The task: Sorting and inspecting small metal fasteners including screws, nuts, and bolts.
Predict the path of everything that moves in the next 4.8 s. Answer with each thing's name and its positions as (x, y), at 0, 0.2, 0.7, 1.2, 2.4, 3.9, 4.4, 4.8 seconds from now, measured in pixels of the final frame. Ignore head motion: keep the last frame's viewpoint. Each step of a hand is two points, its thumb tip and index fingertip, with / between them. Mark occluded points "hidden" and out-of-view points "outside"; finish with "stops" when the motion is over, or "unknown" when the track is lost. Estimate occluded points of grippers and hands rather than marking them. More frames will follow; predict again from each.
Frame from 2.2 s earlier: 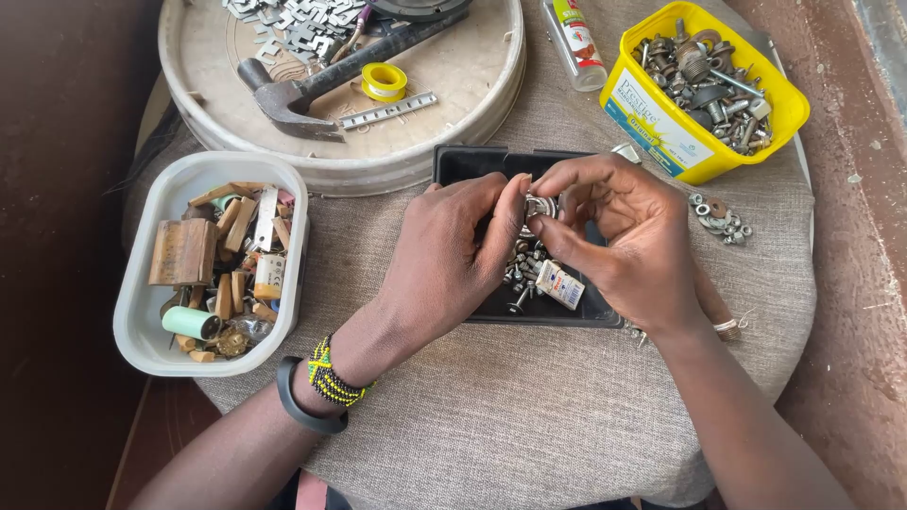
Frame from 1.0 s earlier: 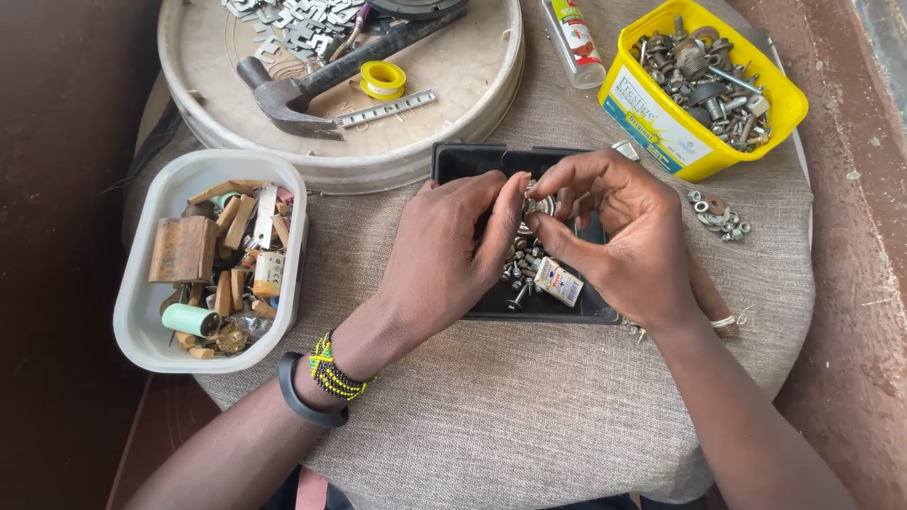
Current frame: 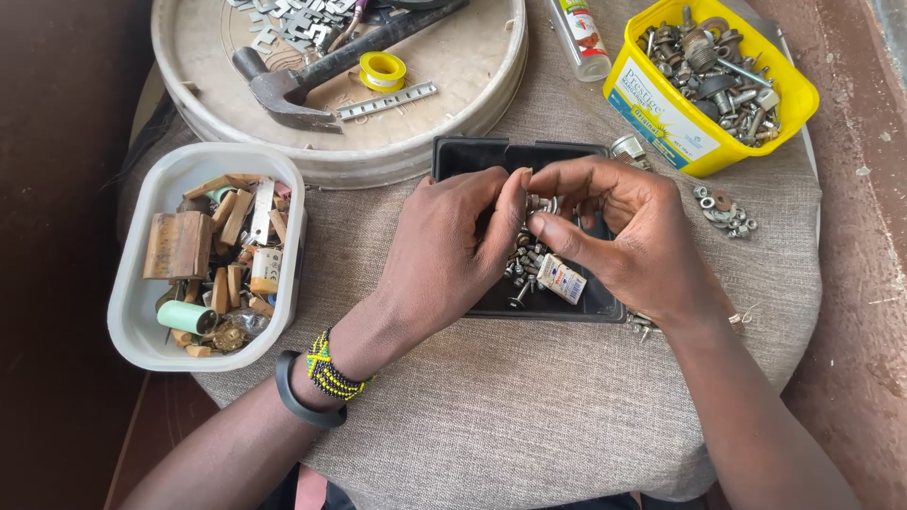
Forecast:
right hand: (534, 220)/(528, 183) (526, 222)/(535, 186) (537, 217)/(560, 198) (548, 198)/(543, 183) (535, 214)/(541, 190) (530, 207)/(534, 177) (521, 212)/(536, 198) (522, 221)/(543, 186)

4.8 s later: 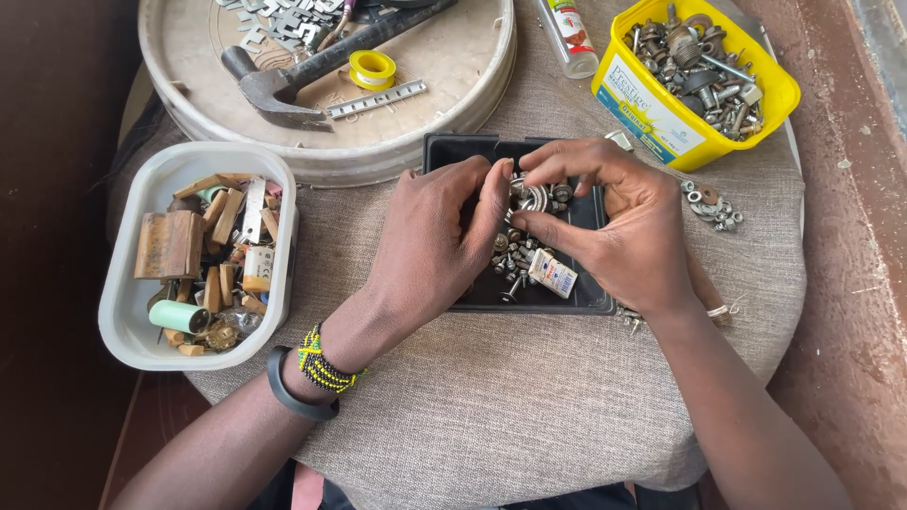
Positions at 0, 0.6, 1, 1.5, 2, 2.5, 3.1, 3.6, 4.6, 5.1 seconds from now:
right hand: (513, 216)/(533, 181) (517, 211)/(526, 188) (514, 220)/(527, 172) (521, 209)/(519, 183) (522, 207)/(529, 172) (519, 209)/(526, 185) (518, 219)/(518, 175) (516, 226)/(519, 169) (530, 201)/(529, 183) (521, 219)/(531, 157)

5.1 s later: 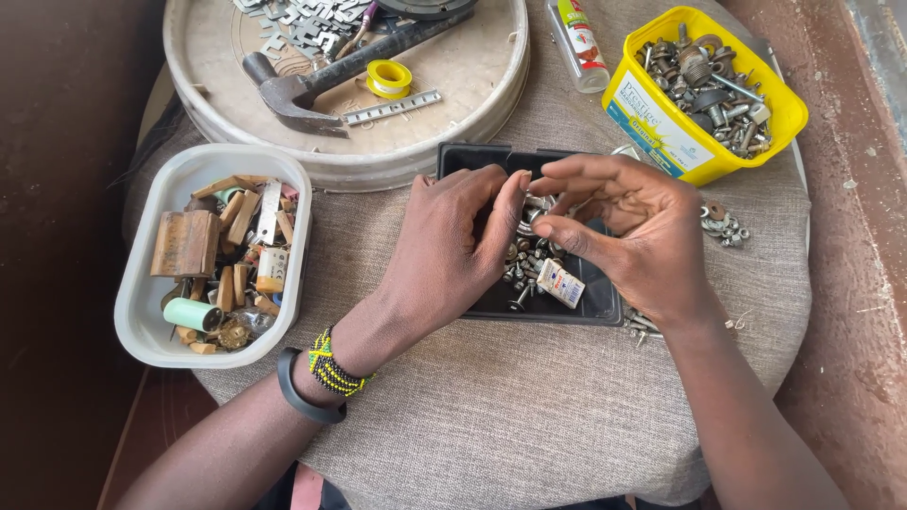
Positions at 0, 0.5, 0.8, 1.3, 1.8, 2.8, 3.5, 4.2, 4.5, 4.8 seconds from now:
small silver nut: (547, 203) (546, 203) (546, 204) (546, 206) (546, 202) hidden hidden (736, 219) (727, 223) hidden
left hand: (521, 183)/(495, 226) (524, 183)/(493, 227) (524, 184)/(497, 228) (524, 184)/(496, 229) (525, 184)/(496, 229) (517, 173)/(487, 220) (511, 176)/(487, 218) (544, 210)/(520, 228) (546, 211)/(523, 224) (553, 218)/(533, 221)
right hand: (535, 229)/(546, 169) (537, 219)/(540, 195) (538, 219)/(536, 195) (536, 225)/(538, 189) (538, 223)/(541, 190) (551, 198)/(565, 163) (515, 300)/(508, 293) (745, 222)/(745, 213) (734, 224)/(741, 213) (688, 220)/(688, 201)

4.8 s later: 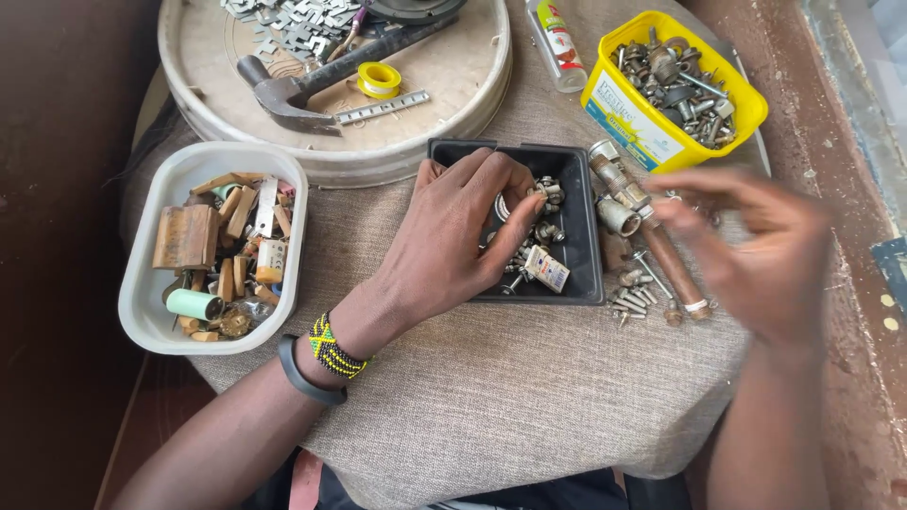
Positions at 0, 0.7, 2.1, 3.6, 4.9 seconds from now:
short silver bolt: hidden (539, 186) (669, 300) (663, 289) hidden
bolt with tarnished washer: hidden hidden hidden (523, 214) (534, 175)
left hand: (538, 201)/(520, 205) (539, 194)/(510, 193) (544, 214)/(526, 219) (519, 207)/(526, 209) (514, 175)/(522, 170)
right hand: (661, 202)/(660, 186) (546, 197)/(545, 172) (677, 312)/(674, 302) (679, 298)/(676, 274) (534, 192)/(536, 156)

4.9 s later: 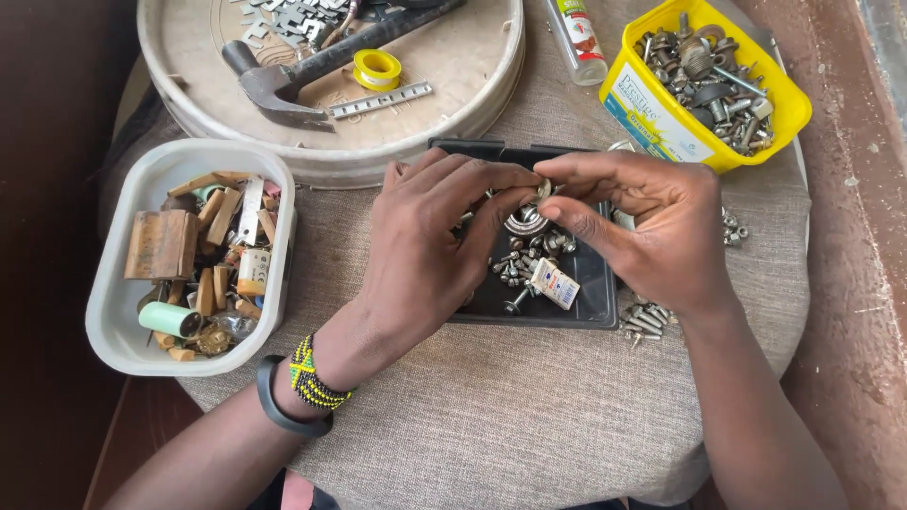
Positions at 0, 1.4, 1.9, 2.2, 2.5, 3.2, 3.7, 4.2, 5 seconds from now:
bolt with tarnished washer: (543, 190) (532, 201) (536, 205) (537, 208) (534, 198) (535, 199) (535, 203) (538, 205) (534, 216)
left hand: (520, 190)/(529, 185) (524, 198)/(511, 220) (529, 206)/(522, 197) (526, 204)/(516, 217) (531, 210)/(526, 190) (530, 209)/(528, 196) (522, 199)/(515, 206) (531, 207)/(519, 219) (505, 196)/(506, 204)
right hand: (543, 208)/(546, 168) (531, 201)/(543, 187) (537, 201)/(543, 195) (532, 203)/(542, 196) (539, 193)/(556, 181) (539, 198)/(554, 190) (527, 204)/(550, 197) (535, 208)/(549, 205) (528, 215)/(541, 214)

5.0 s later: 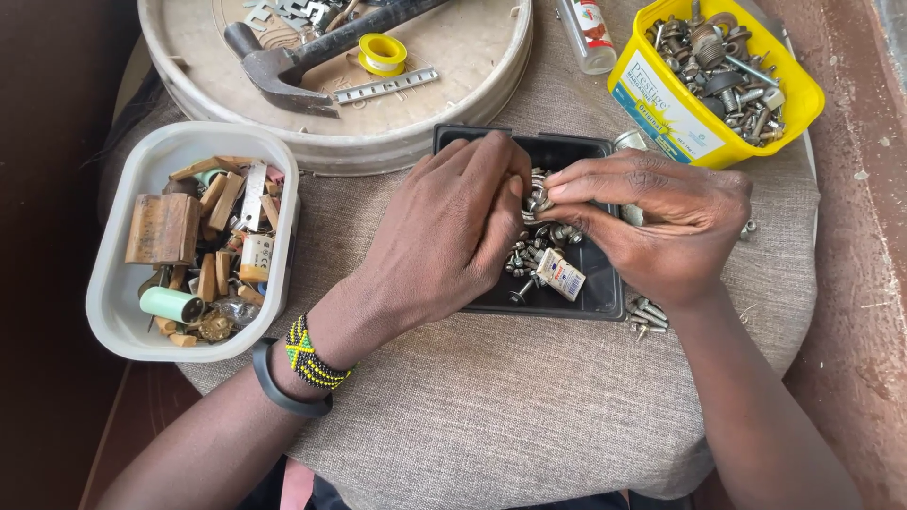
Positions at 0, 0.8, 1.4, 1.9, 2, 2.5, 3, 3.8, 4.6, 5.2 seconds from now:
bolt with tarnished washer: (544, 203) (546, 200) (547, 185) (549, 189) (553, 188) (551, 189) (555, 187) stops
left hand: (515, 181)/(516, 190) (541, 193)/(522, 208) (546, 193)/(512, 207) (543, 193)/(508, 215) (533, 183)/(519, 194) (536, 194)/(539, 167) (545, 200)/(552, 172) (540, 186)/(524, 191) (543, 195)/(539, 175) (519, 192)/(553, 161)
right hand: (538, 201)/(551, 201) (543, 198)/(553, 201) (547, 193)/(558, 191) (547, 191)/(560, 191) (548, 192)/(567, 186) (548, 192)/(571, 187) (546, 189)/(572, 185) (560, 183)/(578, 181) stops

